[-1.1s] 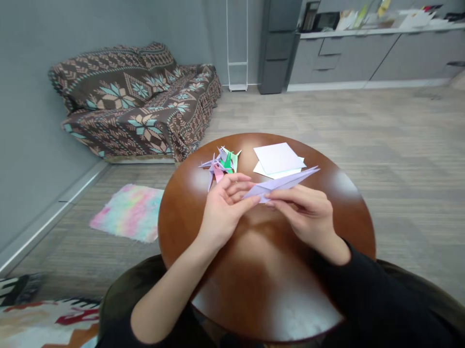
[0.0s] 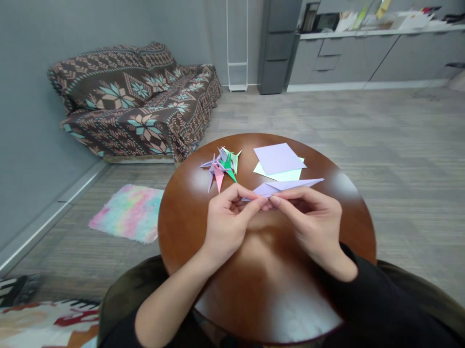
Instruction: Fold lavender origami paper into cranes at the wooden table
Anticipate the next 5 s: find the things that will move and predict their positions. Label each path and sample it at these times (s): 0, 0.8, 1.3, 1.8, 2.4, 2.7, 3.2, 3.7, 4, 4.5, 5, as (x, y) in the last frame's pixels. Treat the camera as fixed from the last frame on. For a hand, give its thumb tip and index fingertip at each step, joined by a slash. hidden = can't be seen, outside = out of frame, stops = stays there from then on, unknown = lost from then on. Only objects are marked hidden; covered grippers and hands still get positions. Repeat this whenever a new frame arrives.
partly folded lavender origami paper: (279, 188) (278, 191) (269, 211) (263, 204) (264, 220) (262, 223) (265, 214) (271, 192) (271, 199) (269, 205) (263, 222)
left hand: (269, 198)/(262, 203) (270, 203)/(257, 207) (265, 213)/(261, 189) (264, 194)/(261, 197) (272, 201)/(274, 207) (275, 205)/(272, 212) (276, 205)/(275, 206) (269, 203)/(269, 205) (273, 204)/(271, 205) (273, 205)/(271, 208) (276, 207)/(275, 206)
right hand: (271, 198)/(273, 201) (272, 201)/(288, 203) (272, 204)/(270, 205) (266, 201)/(268, 200) (271, 196)/(272, 202) (271, 194)/(269, 203) (273, 192)/(275, 200) (267, 200)/(273, 202) (270, 197)/(274, 201) (282, 185)/(285, 190) (272, 197)/(272, 202)

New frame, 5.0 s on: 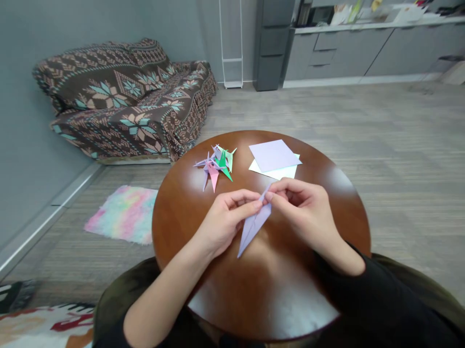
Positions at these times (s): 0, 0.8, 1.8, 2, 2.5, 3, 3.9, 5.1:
partly folded lavender origami paper: (256, 220) (252, 202) (253, 215) (265, 208) (271, 198) (263, 200) (256, 199) (256, 197)
left hand: (268, 205)/(268, 204) (258, 203)/(262, 205) (262, 200)/(260, 200) (262, 197)/(255, 197) (256, 195)/(256, 198) (230, 178)/(227, 184) (258, 202)/(266, 202) (266, 206)/(259, 192)
right hand: (264, 195)/(266, 200) (261, 203)/(260, 201) (274, 187)/(276, 189) (258, 205)/(258, 203) (265, 204)/(264, 199) (257, 205)/(265, 202) (274, 198)/(276, 182) (273, 191)/(275, 197)

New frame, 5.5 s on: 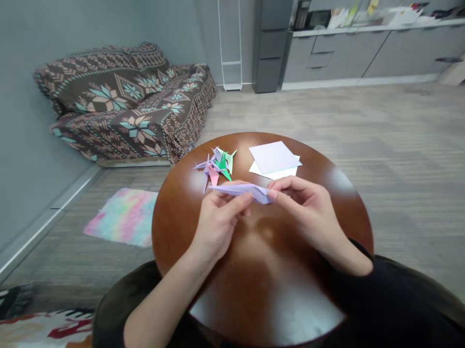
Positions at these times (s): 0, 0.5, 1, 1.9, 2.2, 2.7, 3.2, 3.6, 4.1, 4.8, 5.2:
partly folded lavender origami paper: (251, 191) (245, 198) (239, 198) (239, 192) (238, 198) (245, 198) (249, 202) (247, 199) (245, 201) (228, 188) (236, 190)
left hand: (252, 192)/(246, 184) (259, 197)/(255, 203) (251, 194)/(248, 198) (256, 194)/(249, 196) (250, 193)/(242, 200) (261, 199)/(253, 201) (258, 197)/(254, 202) (255, 196)/(251, 199) (261, 200)/(254, 202) (249, 191)/(241, 195) (253, 192)/(248, 191)
right hand: (268, 194)/(271, 197) (260, 200)/(262, 206) (258, 203)/(260, 207) (259, 203)/(262, 206) (257, 205)/(261, 210) (260, 202)/(262, 205) (259, 203)/(261, 206) (260, 203)/(261, 205) (258, 207)/(262, 209) (263, 206)/(264, 207) (261, 196)/(263, 197)

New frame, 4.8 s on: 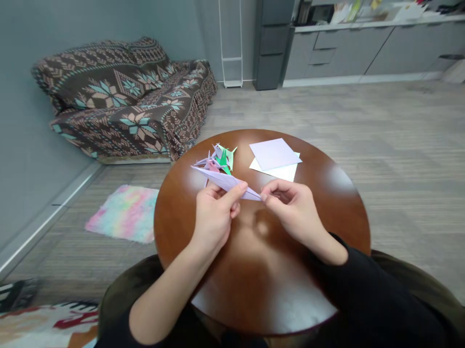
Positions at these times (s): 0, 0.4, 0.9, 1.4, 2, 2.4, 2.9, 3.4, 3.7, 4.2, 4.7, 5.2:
partly folded lavender origami paper: (229, 183) (236, 185) (266, 209) (257, 215) (260, 212) (261, 197) (258, 186) (259, 188) (259, 190) (258, 188) (254, 187) (250, 190)
left hand: (250, 186)/(241, 190) (253, 186)/(248, 186) (247, 181)/(251, 180) (268, 201)/(263, 205) (270, 203)/(264, 209) (237, 178)/(242, 170) (259, 194)/(258, 185) (260, 197)/(258, 188) (260, 197)/(259, 192) (262, 197)/(262, 197) (263, 196)/(261, 198) (262, 200)/(259, 206)
right hand: (263, 201)/(264, 202) (261, 191)/(263, 192) (275, 188)/(275, 185) (266, 196)/(269, 198) (278, 178)/(282, 187) (279, 175)/(283, 177) (274, 187)/(274, 184) (268, 199)/(273, 186) (267, 201)/(272, 199) (265, 201)/(265, 188) (266, 198)/(276, 205) (261, 201)/(275, 209)

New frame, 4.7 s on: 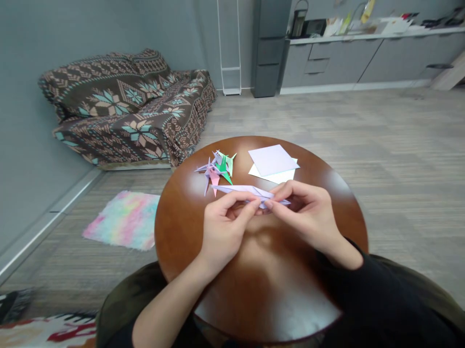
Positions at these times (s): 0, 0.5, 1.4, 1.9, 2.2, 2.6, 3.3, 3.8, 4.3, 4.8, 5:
partly folded lavender origami paper: (254, 193) (250, 196) (245, 190) (245, 192) (246, 192) (240, 191) (245, 192) (244, 193) (243, 194) (242, 193) (235, 191)
left hand: (262, 201)/(260, 203) (261, 205)/(258, 211) (252, 200)/(254, 196) (254, 200)/(254, 198) (255, 201)/(254, 196) (249, 198)/(247, 193) (255, 202)/(251, 197) (255, 200)/(253, 203) (256, 203)/(254, 205) (253, 199)/(251, 204) (248, 196)/(243, 201)
right hand: (265, 203)/(275, 210) (260, 207)/(273, 214) (264, 202)/(264, 199) (262, 204)/(263, 203) (265, 204)/(266, 204) (273, 192)/(268, 197) (269, 197)/(272, 205) (264, 201)/(265, 202) (262, 202)/(263, 204) (264, 198)/(265, 202) (292, 175)/(286, 183)

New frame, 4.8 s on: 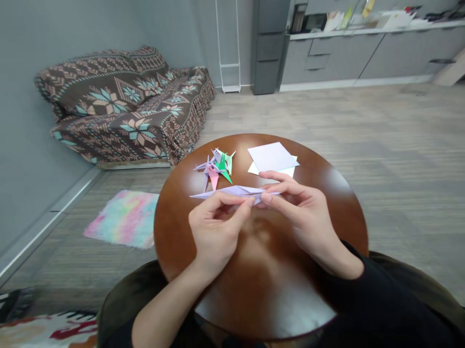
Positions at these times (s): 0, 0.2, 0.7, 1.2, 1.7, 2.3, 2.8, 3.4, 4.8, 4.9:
partly folded lavender origami paper: (240, 191) (234, 189) (241, 182) (248, 183) (245, 186) (246, 192) (232, 182) (240, 182) (266, 217) (267, 214)
left hand: (251, 198)/(249, 202) (247, 194)/(241, 199) (250, 192)/(215, 163) (258, 201)/(253, 205) (251, 199)/(244, 212) (241, 192)/(241, 210) (241, 190)/(237, 206) (249, 193)/(247, 204) (273, 215)/(265, 215) (273, 214)/(263, 215)
right hand: (263, 196)/(263, 200) (291, 172)/(285, 181) (254, 207)/(258, 216) (253, 205)/(256, 211) (249, 207)/(254, 214) (251, 210)/(257, 216) (256, 211)/(257, 214) (255, 200)/(257, 207) (269, 209)/(267, 211) (268, 210)/(266, 208)

